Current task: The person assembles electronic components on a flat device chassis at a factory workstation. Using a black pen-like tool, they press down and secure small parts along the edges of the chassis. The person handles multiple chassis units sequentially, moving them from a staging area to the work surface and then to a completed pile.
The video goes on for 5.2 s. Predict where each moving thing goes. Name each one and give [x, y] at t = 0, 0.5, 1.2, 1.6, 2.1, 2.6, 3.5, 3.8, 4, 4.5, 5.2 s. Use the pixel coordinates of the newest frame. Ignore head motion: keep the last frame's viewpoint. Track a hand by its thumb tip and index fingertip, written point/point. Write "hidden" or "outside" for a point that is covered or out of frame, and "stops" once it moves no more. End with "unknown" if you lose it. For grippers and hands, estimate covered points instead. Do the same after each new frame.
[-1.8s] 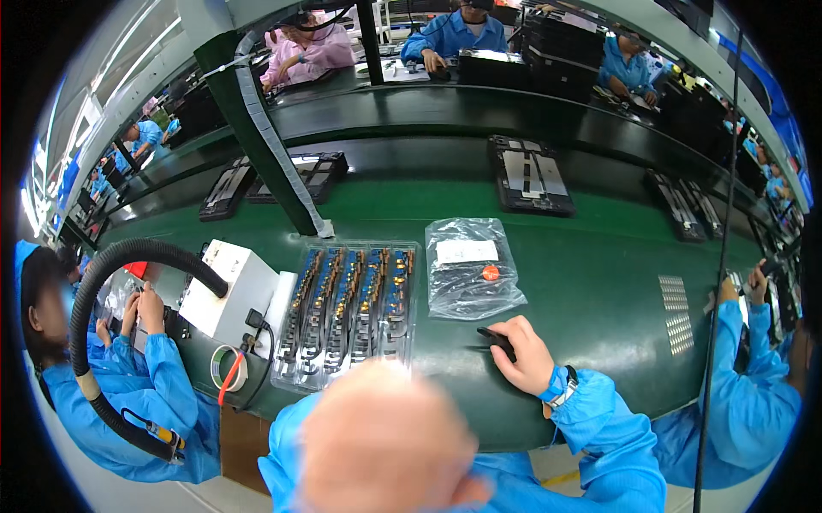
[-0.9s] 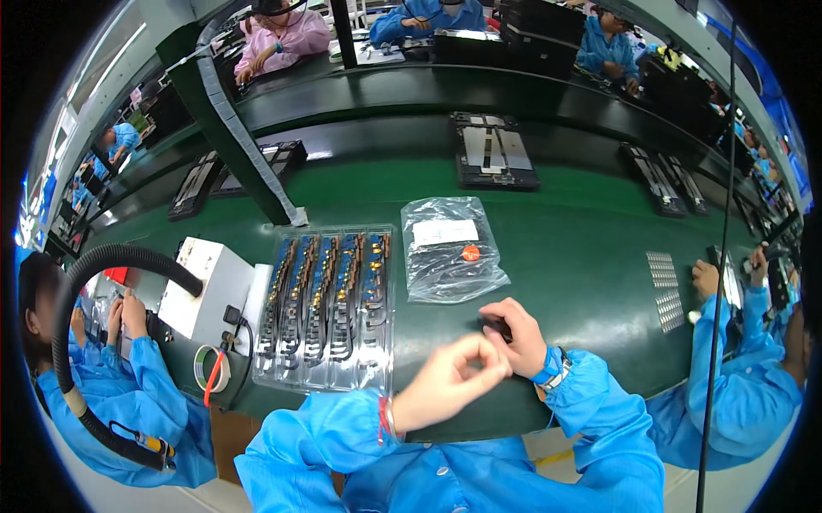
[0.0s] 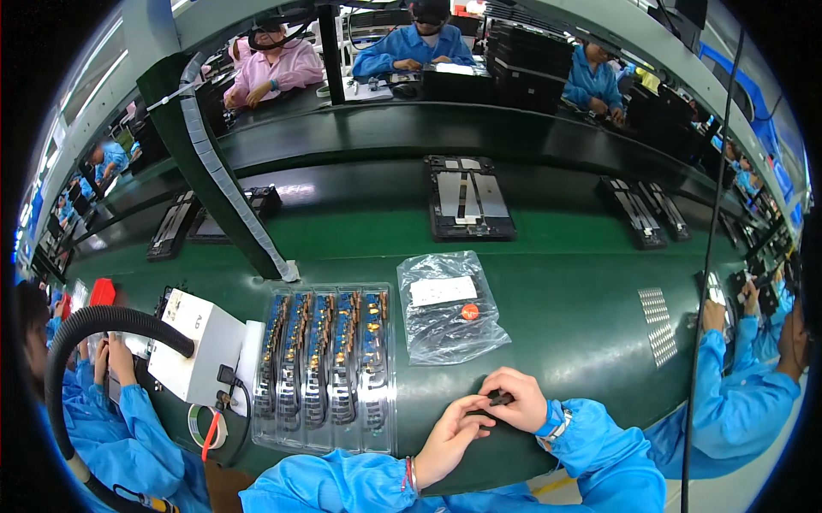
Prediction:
black tweezers: [497, 399] [503, 406] [511, 391] [511, 384] [516, 376] [514, 376] [506, 398] [503, 407] [503, 411] [501, 405] [512, 401]
left hand: [477, 423]/[483, 397] [478, 430]/[490, 406] [481, 420]/[491, 388] [483, 415]/[491, 383] [487, 420]/[490, 381] [489, 421]/[493, 382] [481, 422]/[486, 405] [481, 436]/[488, 419] [471, 435]/[476, 416] [475, 432]/[483, 417] [488, 436]/[498, 419]
right hand: [485, 407]/[482, 391] [496, 409]/[486, 403] [499, 393]/[488, 387] [495, 386]/[489, 381] [496, 379]/[496, 373] [496, 382]/[493, 376] [491, 404]/[484, 397] [488, 412]/[480, 401] [486, 410]/[477, 399] [496, 407]/[480, 398] [495, 402]/[490, 397]

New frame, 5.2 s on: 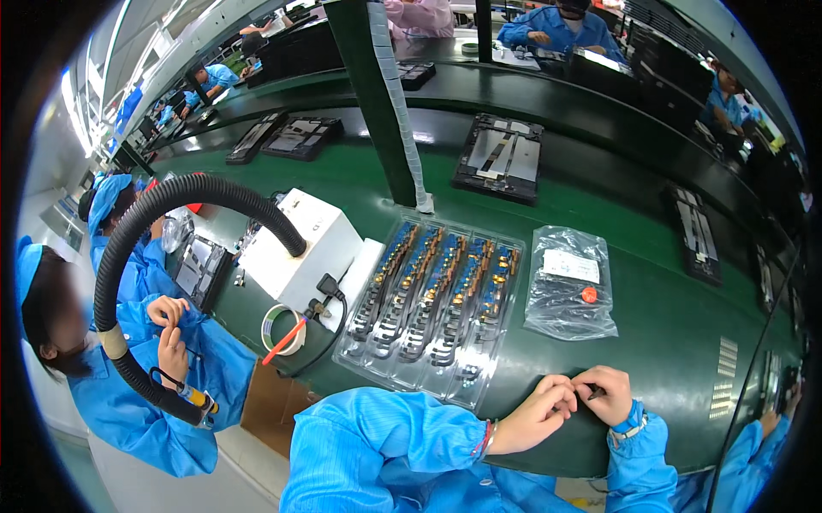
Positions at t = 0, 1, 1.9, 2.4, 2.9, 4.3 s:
black tweezers: [592, 391] hidden hidden hidden [699, 390] [671, 482]
black and silver tablet chassis: [695, 233] [687, 229] [681, 212] [667, 356] [625, 377] [625, 377]
left hand: [558, 418]/[574, 405] [569, 444]/[570, 446] [550, 445]/[539, 444] [556, 446]/[566, 451] [550, 475]/[572, 451] [475, 445]/[470, 438]
right hand: [577, 388]/[575, 381] [693, 267]/[695, 272] [690, 225]/[689, 237] [674, 411]/[668, 425] [686, 381]/[684, 368] [663, 460]/[653, 445]

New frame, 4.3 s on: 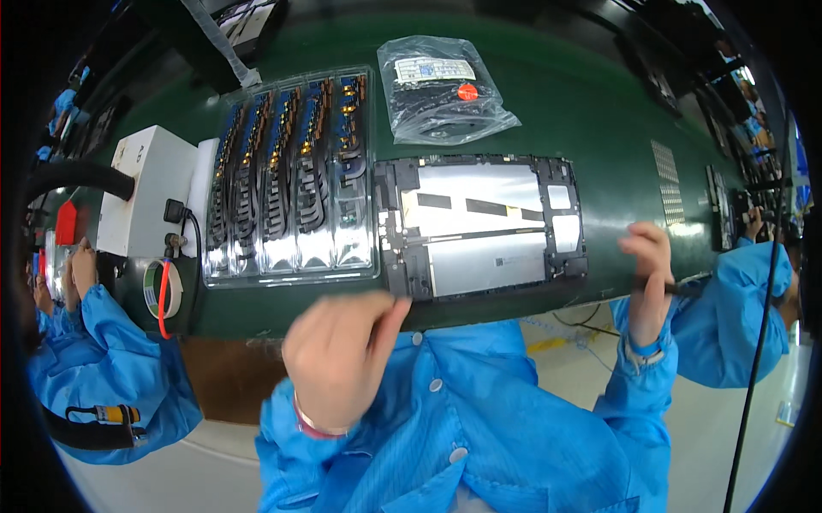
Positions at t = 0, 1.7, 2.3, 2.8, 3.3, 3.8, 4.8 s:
black tweezers: [668, 287] [489, 130] [567, 331] [408, 363] [183, 392] [590, 176] [549, 167]
left hand: [394, 309]/[380, 301] [452, 180]/[433, 155] [353, 183]/[438, 126] [205, 338]/[221, 239] [184, 408]/[172, 382] [403, 263]/[408, 199] [474, 194]/[482, 152]
right hand: [647, 261]/[623, 245] [459, 137]/[452, 122] [515, 332]/[514, 299] [353, 375]/[334, 352] [175, 413]/[178, 413] [529, 183]/[522, 163] [514, 171]/[509, 154]

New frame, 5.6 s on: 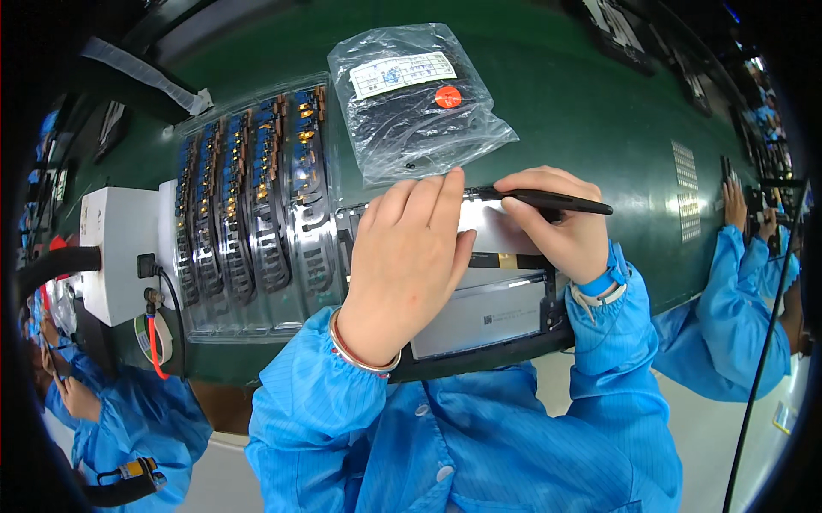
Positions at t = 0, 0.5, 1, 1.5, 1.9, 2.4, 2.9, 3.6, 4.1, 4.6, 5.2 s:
black tweezers: [547, 200] [608, 178] [686, 239] [549, 341] [517, 385] [453, 432] [444, 386] [455, 417] [495, 455] [436, 474] [439, 454]
black flex cable with small circuit board: hidden hidden hidden [466, 373] [436, 370] [415, 392] [376, 354] [412, 407] [395, 399] [387, 370] [376, 357]
left hand: [459, 236]/[457, 171] [284, 174]/[282, 150] [272, 121]/[264, 112] [430, 420]/[433, 431] [425, 414]/[421, 420] [364, 428]/[372, 444] [254, 419]/[250, 416] [357, 413]/[340, 411] [388, 393]/[369, 404] [374, 367]/[362, 373] [371, 361]/[349, 365]
right hand: [508, 203]/[502, 186] [564, 172]/[561, 169] [644, 197]/[632, 180] [470, 364]/[438, 334] [439, 384]/[428, 361] [423, 416]/[407, 411] [414, 394]/[400, 377] [418, 427]/[400, 407] [407, 403]/[407, 406] [409, 392]/[396, 386] [395, 377]/[388, 364]

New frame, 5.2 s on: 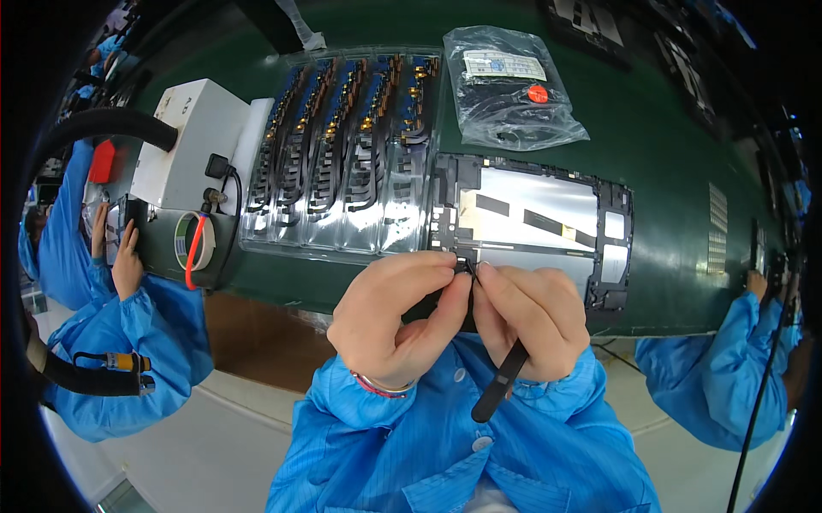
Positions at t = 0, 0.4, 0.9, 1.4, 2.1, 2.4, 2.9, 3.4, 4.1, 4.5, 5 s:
black tweezers: [502, 378] [479, 378] [546, 394] [666, 383] [559, 226] [553, 228] [637, 205] [662, 170] [644, 214] [632, 209] [654, 209]
black flex cable with small circuit board: [467, 267] [463, 258] [490, 280] [593, 296] [552, 174] [553, 175] [585, 177] [596, 180] stops
left hand: [458, 274]/[447, 263] [441, 270]/[434, 257] [343, 231]/[343, 224] [327, 232]/[345, 210] [527, 191]/[540, 123] [525, 192]/[542, 129] [536, 199]/[564, 150] [536, 209]/[560, 171] [532, 211]/[547, 191] [543, 227]/[543, 219] [525, 259]/[541, 240]
right hand: [471, 299]/[483, 269] [456, 300]/[461, 270] [494, 314]/[508, 296] [640, 301]/[653, 290] [573, 200]/[565, 178] [573, 204]/[563, 178] [624, 183]/[621, 166] [631, 178]/[628, 162] [626, 209]/[638, 185] [623, 209]/[637, 182] [641, 207]/[642, 169]

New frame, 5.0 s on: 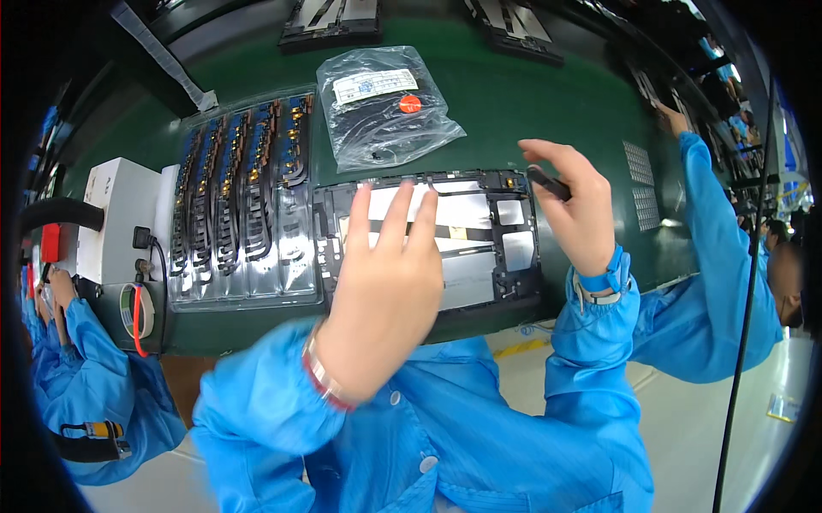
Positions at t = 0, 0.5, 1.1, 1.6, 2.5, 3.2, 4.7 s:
black tweezers: [548, 183] [448, 217] [491, 206] [483, 201] [470, 195] [474, 363] hidden
black and silver tablet chassis: [434, 244] [424, 251] [429, 244] [523, 188] [441, 243] [446, 250] [551, 42]
left hand: [414, 272]/[429, 248] [428, 358]/[452, 324] [475, 307]/[482, 296] [508, 292]/[573, 233] [485, 300]/[495, 277] [366, 375]/[362, 343] [448, 344]/[457, 325]
right hand: [535, 185]/[524, 147] [471, 207]/[437, 174] [496, 201]/[463, 163] [532, 160]/[538, 88] [481, 198]/[450, 169] [476, 346]/[467, 303] [539, 64]/[540, 51]

